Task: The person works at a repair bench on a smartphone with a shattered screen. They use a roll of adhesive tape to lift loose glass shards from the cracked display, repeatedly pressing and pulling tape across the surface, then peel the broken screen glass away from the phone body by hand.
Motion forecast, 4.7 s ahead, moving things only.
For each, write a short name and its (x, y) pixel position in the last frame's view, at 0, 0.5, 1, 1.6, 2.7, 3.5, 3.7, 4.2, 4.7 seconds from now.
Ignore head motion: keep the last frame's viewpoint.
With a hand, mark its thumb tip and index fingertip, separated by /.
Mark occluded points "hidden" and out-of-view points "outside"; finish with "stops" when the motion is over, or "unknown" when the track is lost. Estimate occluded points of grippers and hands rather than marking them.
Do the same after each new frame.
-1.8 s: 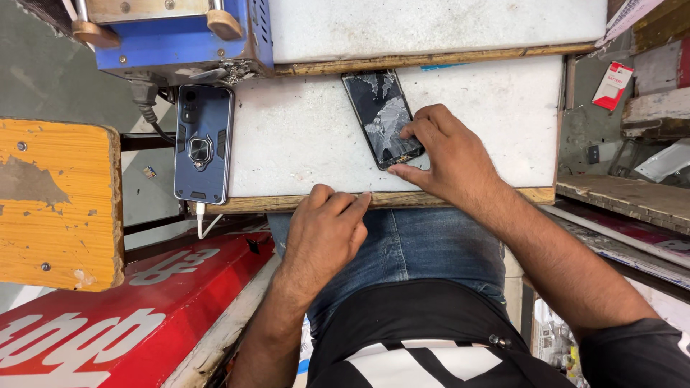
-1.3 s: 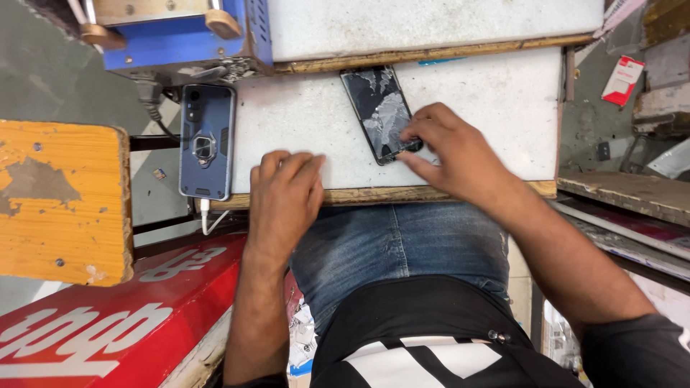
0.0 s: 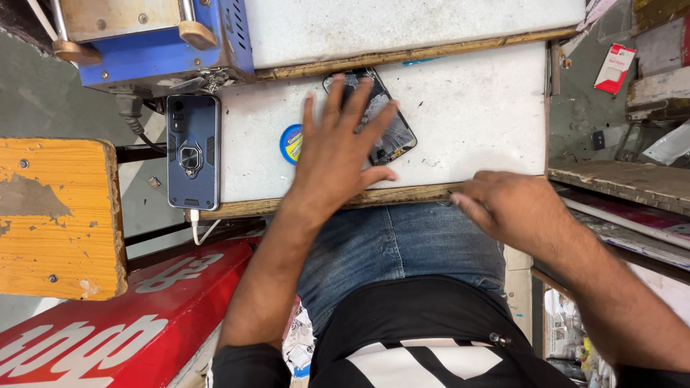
small blue spool with yellow label: (295, 144) (328, 200) (321, 236) (314, 276) (328, 303) (330, 322) (328, 329) (320, 343) (322, 352)
left hand: (391, 174)/(389, 110) (348, 214)/(350, 187) (358, 268)/(362, 245) (329, 268)/(330, 241) (343, 306)/(350, 277) (344, 326)/(355, 291) (343, 333)/(355, 299) (334, 351)/(355, 317) (331, 362)/(360, 333)
right hand: (456, 201)/(467, 197) (389, 169)/(392, 117) (390, 169)/(395, 116) (386, 169)/(396, 119) (384, 170)/(392, 116) (384, 170)/(397, 119) (384, 169)/(395, 119) (384, 173)/(391, 117) (394, 170)/(389, 117)

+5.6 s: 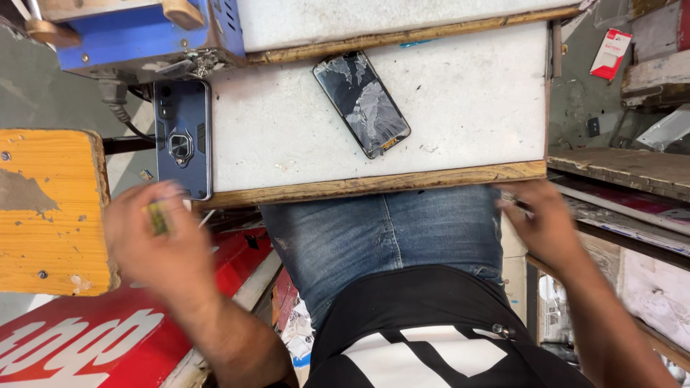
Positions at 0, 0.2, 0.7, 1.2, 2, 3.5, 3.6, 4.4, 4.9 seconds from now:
small blue spool with yellow label: (160, 218) (267, 158) (255, 151) stops
left hand: (169, 191)/(171, 192) (278, 140)/(271, 132) (385, 169)/(381, 143) (373, 161)/(373, 148) (253, 203)/(244, 188) (321, 120)/(319, 105) (266, 170)/(262, 156) (365, 177)/(363, 159) (399, 155)/(403, 144)
right hand: (491, 204)/(492, 187) (409, 192)/(424, 161) (422, 174)/(428, 152) (459, 154)/(462, 147) unknown

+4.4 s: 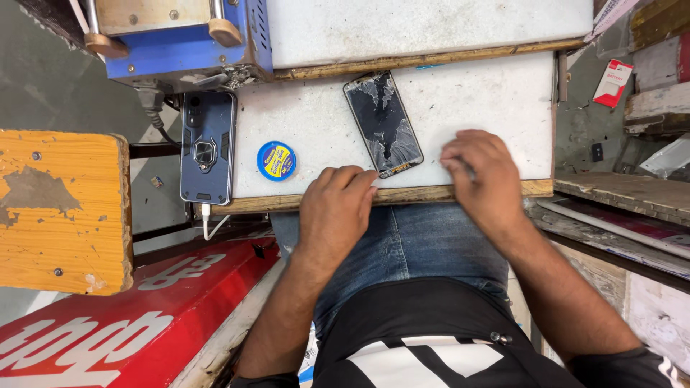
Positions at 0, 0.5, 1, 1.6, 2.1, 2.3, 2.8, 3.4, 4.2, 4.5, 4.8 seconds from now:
smartphone with shattered screen: (383, 123) (383, 123) (383, 123) (383, 123) (391, 158) (400, 160) (401, 160) (402, 159) stops
left hand: (375, 190)/(374, 173) (409, 170)/(413, 160) (403, 167)/(406, 162) (191, 244)/(186, 241) (324, 192)/(313, 177) (365, 159)/(357, 137) (372, 143)/(362, 134) (382, 143)/(355, 139) (375, 149)/(347, 133) (399, 150)/(372, 128) (404, 150)/(373, 124)
right hand: (443, 158)/(445, 154) (673, 133)/(667, 122) (662, 139)/(665, 130) (552, 140)/(563, 127) (416, 188)/(396, 145) (439, 184)/(413, 143) (420, 188)/(413, 140) (420, 188)/(417, 147) (421, 185)/(421, 148) (421, 184)/(421, 145) (423, 184)/(428, 154)

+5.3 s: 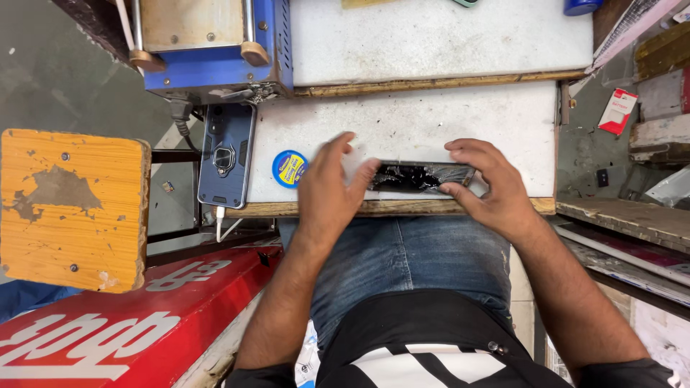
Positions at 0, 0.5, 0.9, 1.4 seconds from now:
smartphone with shattered screen: (418, 176) (476, 141) (487, 132) (437, 147)
left hand: (384, 168)/(365, 148) (427, 180)/(425, 149) (403, 186)/(403, 174) (421, 167)/(408, 160)
right hand: (442, 189)/(450, 156) (499, 126)/(501, 109) (504, 111)/(505, 93) (451, 115)/(447, 101)

